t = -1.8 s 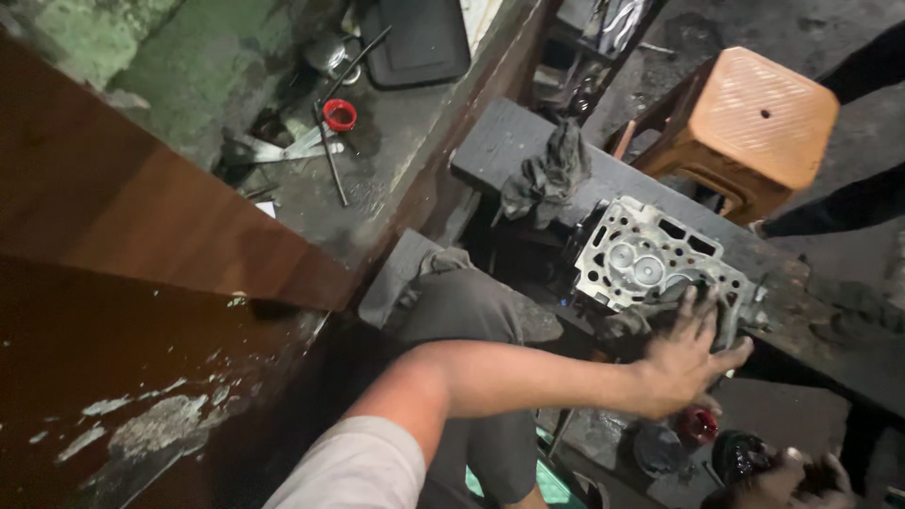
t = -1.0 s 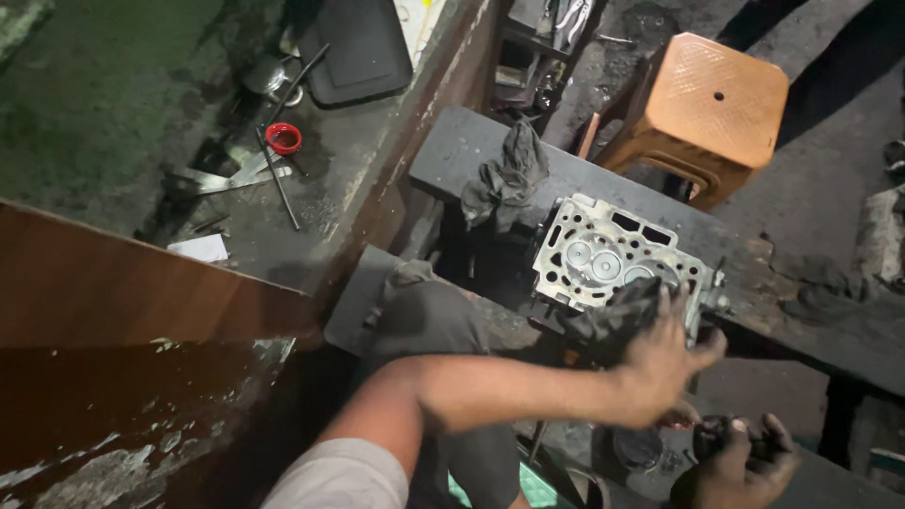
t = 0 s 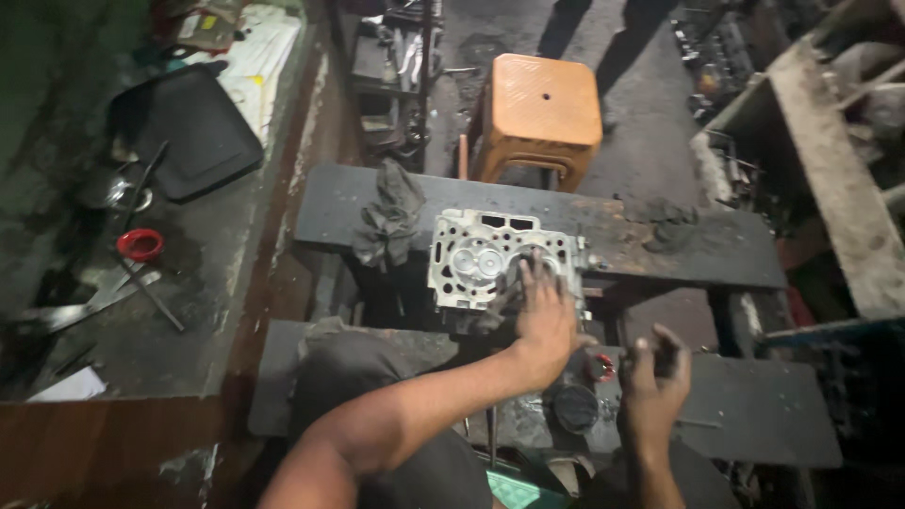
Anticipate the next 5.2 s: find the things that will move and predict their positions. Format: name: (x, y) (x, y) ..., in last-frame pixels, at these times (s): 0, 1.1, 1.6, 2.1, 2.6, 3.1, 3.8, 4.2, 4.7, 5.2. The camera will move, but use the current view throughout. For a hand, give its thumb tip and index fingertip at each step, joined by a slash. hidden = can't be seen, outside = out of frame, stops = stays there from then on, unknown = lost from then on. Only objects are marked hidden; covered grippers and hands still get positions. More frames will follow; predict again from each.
grey cloth rag: (512, 290) (524, 303) (603, 304) (596, 365) (593, 406) (598, 365) (509, 352) (429, 340) stops
dark brown lapping stick: hidden (826, 150) (627, 353) (602, 392) (576, 426) (596, 401) (631, 422) (596, 400) (576, 378) (559, 380)
dark rubber suction cup: hidden hidden hidden hidden hidden hidden (610, 387) (607, 365) (561, 323) (563, 320)
left hand: (589, 342)/(562, 275) (553, 241)/(557, 228) (596, 323)/(617, 290) (601, 348)/(606, 324) (586, 371)/(594, 374) (570, 358)/(600, 340) (520, 272)/(503, 291) (570, 382)/(578, 350) (573, 337)/(580, 332) (562, 325)/(571, 325)
right hand: (644, 342)/(654, 326) (784, 170)/(799, 160) (618, 349)/(627, 324) (595, 391)/(608, 360) (587, 444)/(561, 444) (591, 402)/(600, 375) (613, 402)/(633, 386) (587, 398)/(576, 378) (569, 380)/(579, 350) (571, 386)/(543, 383)

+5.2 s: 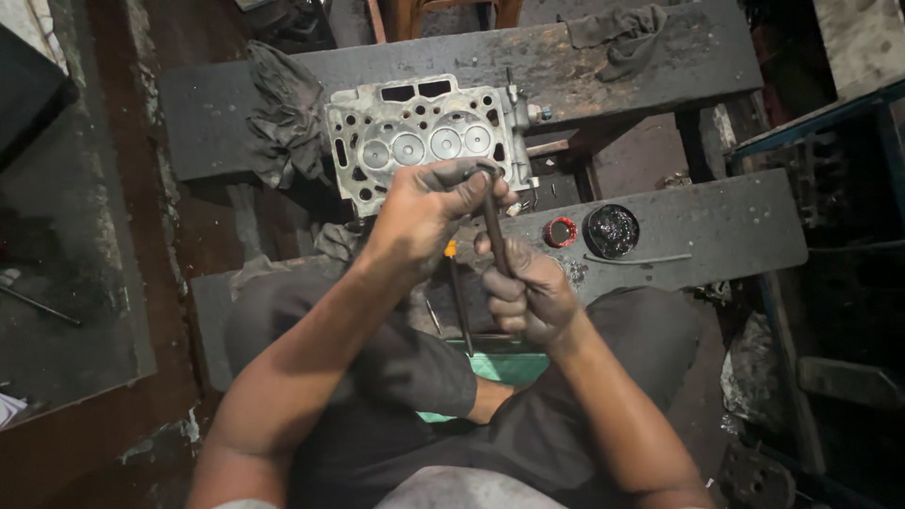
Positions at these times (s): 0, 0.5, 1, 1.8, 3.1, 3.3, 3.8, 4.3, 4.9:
dark brown lapping stick: (496, 240) (511, 272) (466, 269) (462, 265) hidden hidden hidden hidden hidden
lapping stick with orange tip: (458, 297) (458, 297) (452, 290) (445, 283) (476, 268) (462, 255) (455, 267) (485, 271) (464, 237)
dark rubber suction cup: (486, 171) (505, 211) (495, 178) (438, 147) hidden hidden hidden hidden hidden
left hand: (484, 179)/(497, 175) (471, 216)/(502, 195) (484, 188)/(496, 150) (445, 149)/(452, 131) (489, 171)/(452, 215) (474, 161)/(450, 212) (477, 166)/(455, 213) (512, 202)/(484, 229) (469, 181)/(461, 204)
right hand: (512, 243)/(481, 249) (527, 266)/(493, 278) (462, 270)/(465, 272) (445, 295)/(463, 296) (489, 262)/(480, 289) (466, 256)/(456, 256) (468, 269)/(455, 293) (496, 258)/(479, 281) (459, 243)/(460, 231)

